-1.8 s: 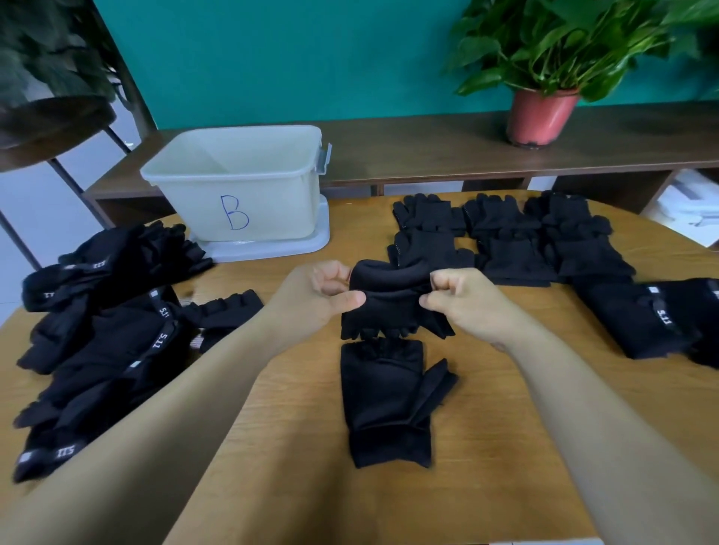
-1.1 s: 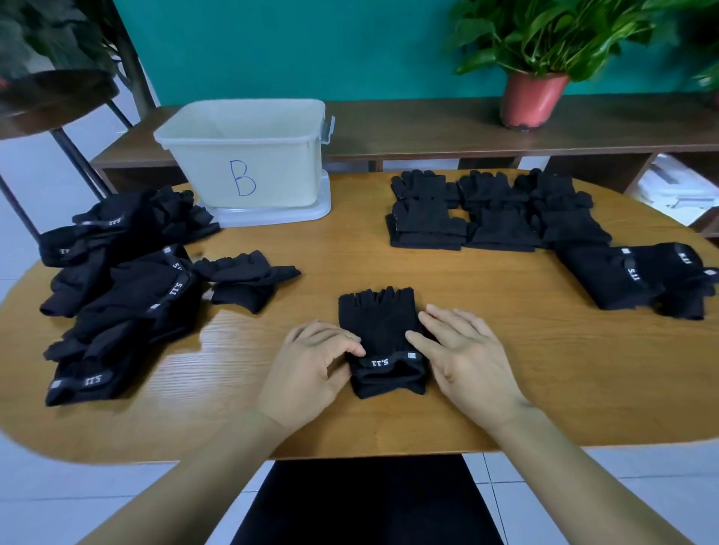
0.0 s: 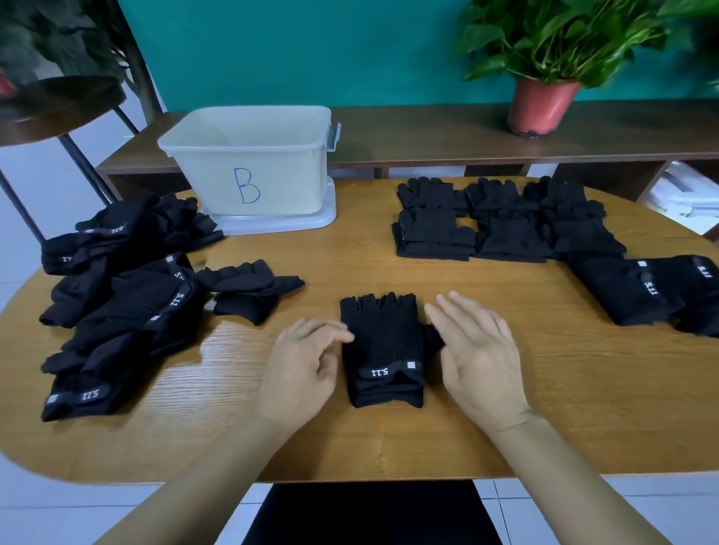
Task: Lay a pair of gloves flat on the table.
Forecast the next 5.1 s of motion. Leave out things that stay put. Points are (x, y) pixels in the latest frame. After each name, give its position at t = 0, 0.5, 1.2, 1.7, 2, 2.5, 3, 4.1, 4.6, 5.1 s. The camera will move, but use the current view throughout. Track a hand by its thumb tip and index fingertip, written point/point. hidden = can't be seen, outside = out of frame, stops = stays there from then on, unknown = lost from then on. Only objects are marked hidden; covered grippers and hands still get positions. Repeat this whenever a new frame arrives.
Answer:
black fingerless glove with 5.11 strap: (383, 343) (383, 343) (383, 343) (383, 343) (379, 339) (383, 354) (385, 322) (379, 319) (476, 322) (544, 310)
left hand: (324, 354)/(353, 336) (381, 347)/(376, 296) (382, 367)/(370, 315) (368, 392)/(357, 333) (364, 400)/(361, 382) (369, 436)/(373, 370) (357, 316)/(348, 335) (384, 373)/(362, 320) (460, 344)/(457, 306) (540, 318)/(536, 282)
right hand: (456, 334)/(433, 305) (390, 342)/(395, 294) (382, 349)/(392, 303) (426, 342)/(430, 301) (408, 401)/(399, 333) (409, 392)/(403, 355) (414, 313)/(420, 317) (403, 347)/(383, 303) (471, 374)/(479, 338) (553, 346)/(544, 334)

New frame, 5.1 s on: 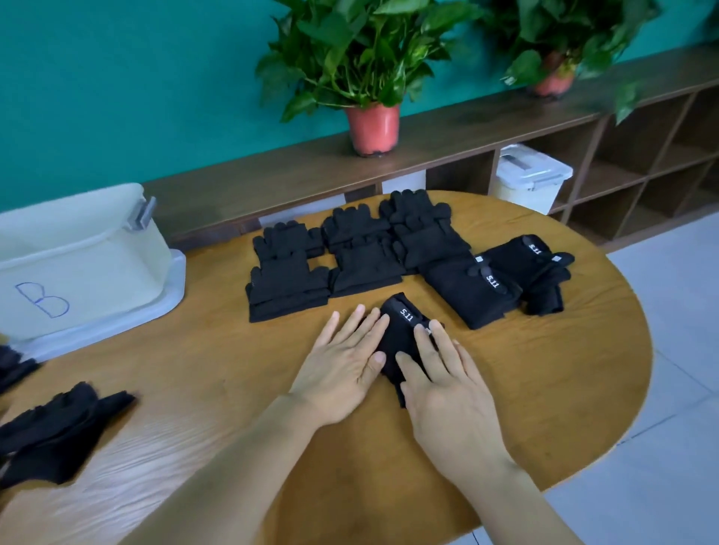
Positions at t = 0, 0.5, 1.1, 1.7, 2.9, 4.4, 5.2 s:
black fingerless glove with 5.11 strap: (404, 335) (417, 310) (397, 312) stops
black fingerless glove: (56, 433) (56, 433) (56, 433) (56, 433) outside (119, 353) (163, 477)
left hand: (389, 352)/(387, 309) (397, 320)/(402, 286) (263, 395)/(258, 336) outside outside (82, 341)/(96, 347) (166, 450)/(165, 396)
right hand: (410, 379)/(408, 362) (417, 351)/(420, 327) (335, 384)/(336, 343) (93, 445)/(90, 412) outside (173, 336)/(168, 336) (171, 444)/(192, 398)

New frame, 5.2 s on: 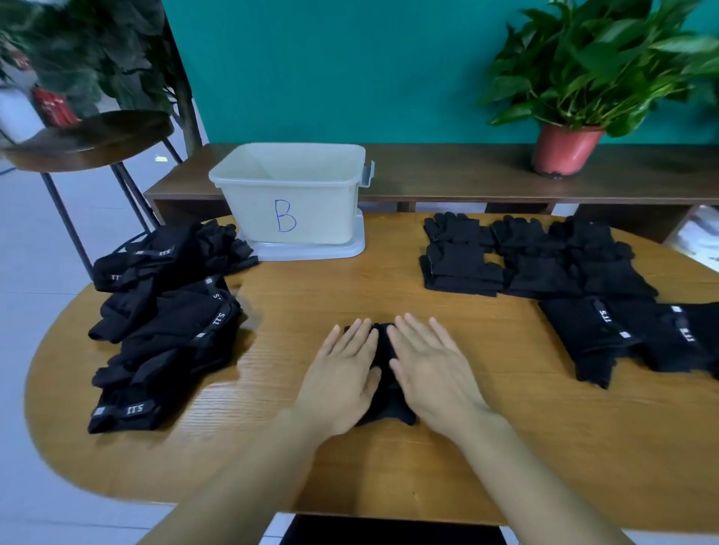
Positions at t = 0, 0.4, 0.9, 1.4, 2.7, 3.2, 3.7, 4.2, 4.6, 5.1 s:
black fingerless glove: (189, 315) (189, 315) (189, 315) (189, 315) (222, 239) (190, 176) (311, 277) (379, 276) (397, 233) (417, 284)
left hand: (379, 359)/(377, 320) (379, 377)/(357, 323) (312, 366)/(290, 310) (207, 346)/(203, 297) (201, 200)/(216, 205) (169, 126)/(184, 130) (285, 254)/(300, 246) (345, 262)/(352, 253) (419, 270)/(418, 223) (406, 235)/(422, 248)
right hand: (391, 356)/(393, 330) (392, 371)/(398, 328) (360, 342)/(370, 296) (230, 319)/(247, 274) (256, 197)/(260, 199) (229, 132)/(237, 135) (345, 241)/(362, 242) (401, 246)/(409, 255) (390, 235)/(390, 230) (438, 234)/(440, 260)

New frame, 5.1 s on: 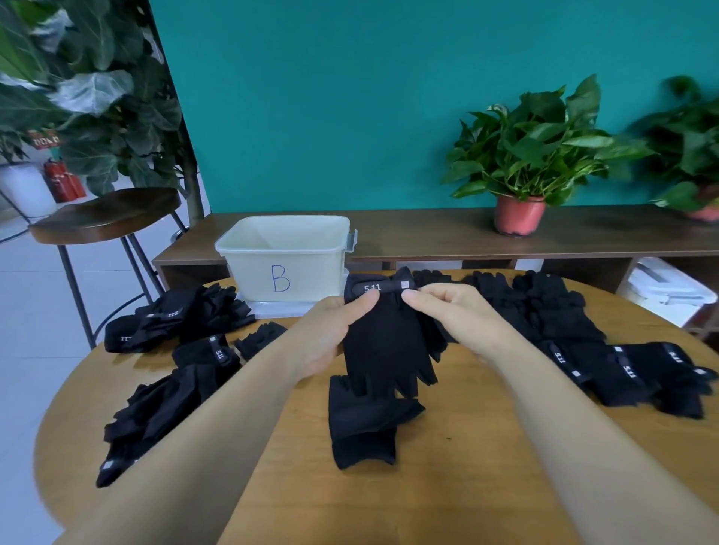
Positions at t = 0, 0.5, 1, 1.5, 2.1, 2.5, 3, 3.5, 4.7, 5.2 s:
black fingerless glove: (388, 335) (430, 351) (465, 380) (472, 420) (464, 426) stops
black fingerless glove with 5.11 strap: (261, 340) (261, 340) (261, 340) (261, 340) (261, 340) (261, 340) (261, 340) (261, 340) (278, 324) (319, 339)
left hand: (378, 296)/(392, 305) (411, 319)/(420, 318) (446, 397)/(460, 384) (450, 403)/(452, 377) (462, 433)/(446, 385) (423, 402)/(414, 354) (278, 394)/(275, 350) (243, 373)/(244, 342) (259, 302)/(270, 308) (279, 318)/(278, 306)
right hand: (402, 295)/(406, 315) (453, 329)/(461, 338) (502, 407)/(488, 393) (505, 405)/(496, 384) (463, 424)/(475, 389) (450, 382)/(454, 351) (370, 353)/(374, 323) (300, 349)/(299, 325) (292, 298)/(298, 301) (322, 308)/(337, 316)

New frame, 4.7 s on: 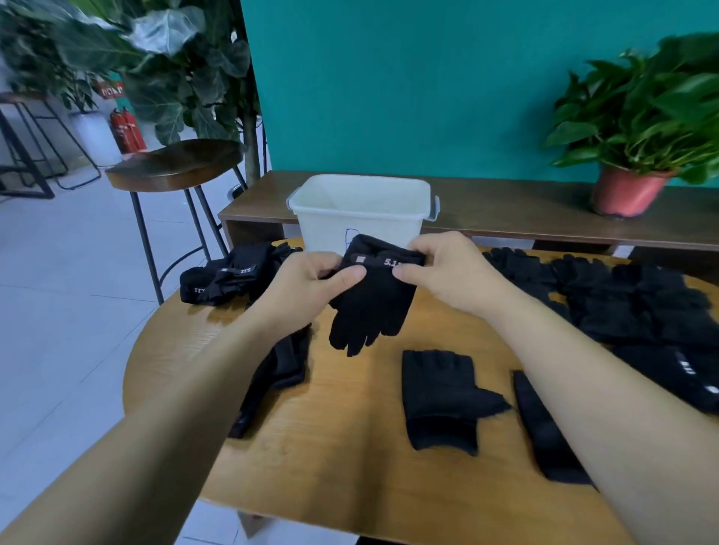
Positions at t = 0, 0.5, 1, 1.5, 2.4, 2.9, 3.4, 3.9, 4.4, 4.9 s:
black fingerless glove with 5.11 strap: (372, 294) (422, 317) (427, 319) (475, 331) (555, 338) (565, 346) (578, 331) (570, 322) (569, 338) (569, 402)
left hand: (357, 268)/(366, 276) (381, 289)/(378, 275) (430, 278)/(431, 287) (481, 282)/(471, 301) (574, 350)/(541, 282) (560, 299)/(569, 305) (565, 291)/(575, 297) (566, 292)/(559, 303) (554, 326)/(558, 323) (549, 420)/(563, 413)
right hand: (393, 267)/(396, 272) (435, 282)/(449, 293) (454, 267)/(442, 270) (510, 301)/(505, 318) (578, 303)/(570, 310) (604, 332)/(590, 323) (618, 326)/(605, 319) (593, 315)/(590, 314) (589, 342)/(593, 346) (623, 450)/(598, 408)

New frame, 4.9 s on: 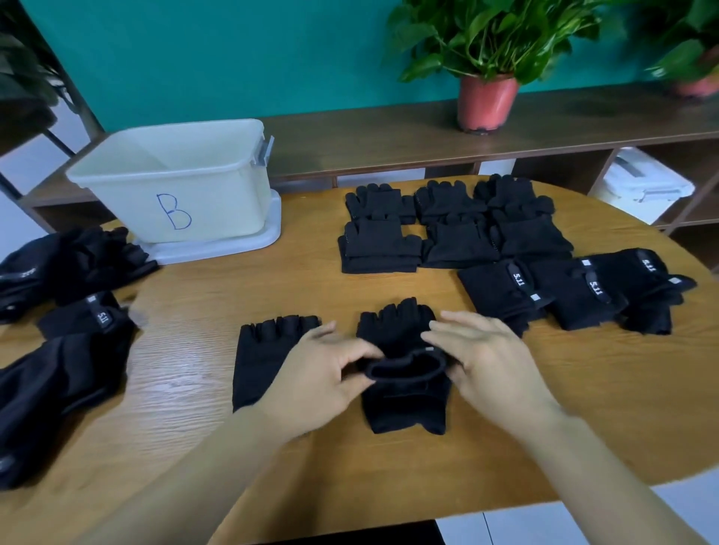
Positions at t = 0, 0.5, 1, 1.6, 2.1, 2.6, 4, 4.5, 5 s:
black fingerless glove: (406, 407) (406, 407) (406, 407) (406, 407) (406, 407) (402, 431) hidden hidden hidden
black fingerless glove with 5.11 strap: (401, 343) (398, 357) (399, 358) (390, 366) (390, 366) (390, 360) (392, 329) (384, 329) (413, 331)
left hand: (374, 369)/(386, 359) (358, 397)/(379, 385) (351, 385)/(378, 375) (399, 371)/(375, 314) (369, 384)/(355, 326) (364, 417)/(366, 401) (353, 327)/(352, 313) (401, 375)/(376, 327) (396, 357)/(393, 318)
right hand: (452, 377)/(426, 343) (464, 380)/(434, 357) (461, 373)/(429, 343) (403, 360)/(407, 311) (397, 353)/(416, 310) (428, 445)/(402, 364) (436, 316)/(439, 309) (406, 357)/(395, 317) (419, 408)/(417, 384)

